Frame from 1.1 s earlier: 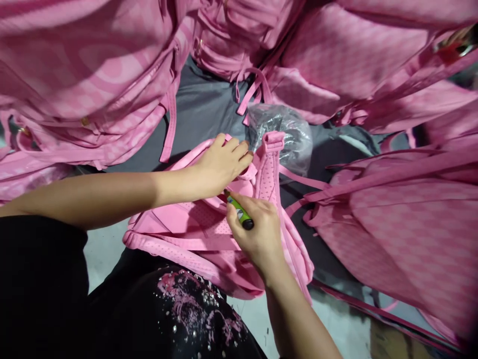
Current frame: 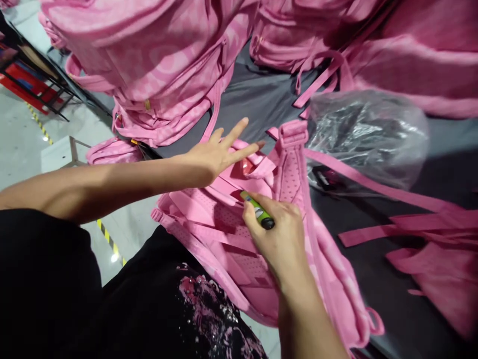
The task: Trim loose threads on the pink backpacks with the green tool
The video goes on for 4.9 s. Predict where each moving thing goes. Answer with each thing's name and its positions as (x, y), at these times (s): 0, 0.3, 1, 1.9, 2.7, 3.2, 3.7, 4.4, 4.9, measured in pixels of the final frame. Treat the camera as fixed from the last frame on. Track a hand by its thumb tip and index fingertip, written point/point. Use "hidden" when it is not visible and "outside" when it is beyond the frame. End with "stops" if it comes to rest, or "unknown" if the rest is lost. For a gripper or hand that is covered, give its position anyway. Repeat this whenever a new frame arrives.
green pen-shaped trimming tool: (258, 210) (250, 206) (222, 194) (221, 193) (327, 186) (328, 227) (269, 227) (227, 198) (250, 222)
pink backpack: (254, 239) (248, 236) (232, 226) (235, 220) (236, 223) (224, 225) (211, 243) (217, 231) (211, 230)
black card tag: hidden hidden hidden hidden hidden (308, 178) (239, 194) (214, 190) (220, 192)
left hand: (205, 164)/(258, 146) (210, 161)/(258, 143) (212, 159)/(255, 144) (211, 161)/(255, 144) (213, 159)/(251, 146) (236, 158)/(256, 133) (228, 193)/(220, 196) (197, 193)/(187, 154) (195, 195)/(176, 157)
right hand: (244, 203)/(241, 195) (238, 198)/(236, 189) (214, 188)/(216, 179) (213, 187)/(214, 178) (321, 180)/(321, 180) (328, 198)/(311, 173) (239, 201)/(241, 215) (234, 200)/(225, 199) (240, 199)/(227, 196)

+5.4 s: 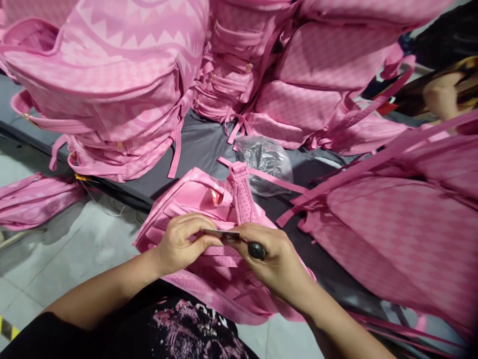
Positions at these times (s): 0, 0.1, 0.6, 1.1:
green pen-shaped trimming tool: (255, 249) (261, 257) (313, 212) hidden
black card tag: (221, 235) (225, 259) (202, 218) (197, 221)
left hand: (221, 239)/(215, 239) (228, 260)/(214, 255) (200, 220)/(201, 220) (191, 220)/(199, 217)
right hand: (231, 243)/(230, 257) (222, 258)/(235, 271) (294, 209)/(291, 211) unknown

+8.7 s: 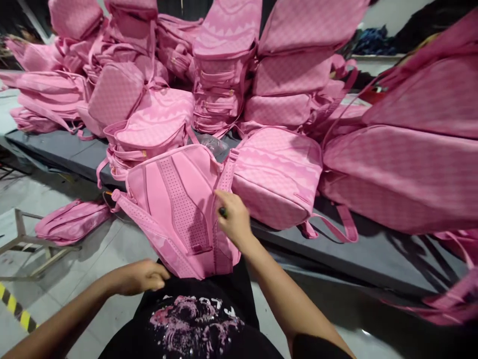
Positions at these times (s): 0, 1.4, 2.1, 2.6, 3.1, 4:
green pen-shaped trimming tool: (223, 211) (243, 209) (242, 199) (239, 201) (240, 200) (282, 214)
pink backpack: (179, 204) (186, 188) (181, 184) (180, 183) (180, 184) (199, 206)
right hand: (221, 207)/(215, 191) (235, 192)/(235, 199) (227, 193)/(226, 195) (225, 195)/(225, 197) (225, 194)/(224, 196) (244, 205)/(249, 181)

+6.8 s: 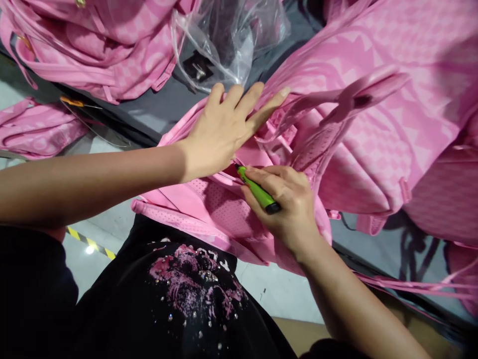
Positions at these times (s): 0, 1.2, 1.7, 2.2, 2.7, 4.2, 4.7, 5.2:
green pen-shaped trimming tool: (258, 189) (246, 188) (253, 191) (231, 179) (224, 171) (248, 167) (197, 63) hidden
pink backpack: (235, 199) (230, 197) (239, 200) (245, 205) (244, 197) (224, 207) (208, 178) (207, 153)
left hand: (237, 147)/(287, 92) (239, 131)/(277, 90) (214, 150)/(263, 81) (203, 142)/(257, 86) (195, 135)/(257, 92) (196, 128)/(248, 95) (198, 130)/(234, 102) (194, 127)/(235, 89)
right hand: (239, 184)/(236, 174) (234, 178)/(236, 173) (240, 180)/(242, 176) (219, 173)/(219, 164) (215, 169)/(216, 160) (235, 153)/(224, 147) (191, 69)/(199, 65) (194, 69)/(201, 65)

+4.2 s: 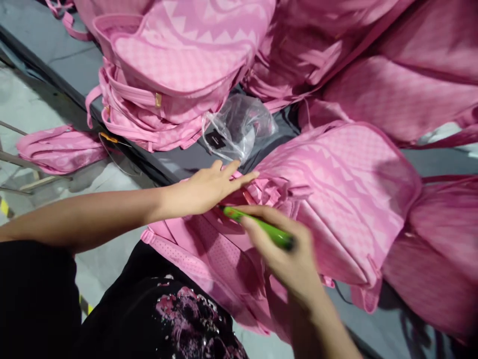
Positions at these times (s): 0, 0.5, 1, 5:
green pen-shaped trimming tool: (260, 228) (220, 136) hidden (286, 248)
pink backpack: (232, 254) (222, 227) (224, 208) outside
left hand: (216, 184)/(257, 172) (216, 184)/(246, 171) (213, 180)/(247, 164) (195, 93)/(185, 63)
right hand: (251, 216)/(243, 209) (215, 138)/(221, 138) (216, 138)/(221, 136) (276, 241)/(271, 224)

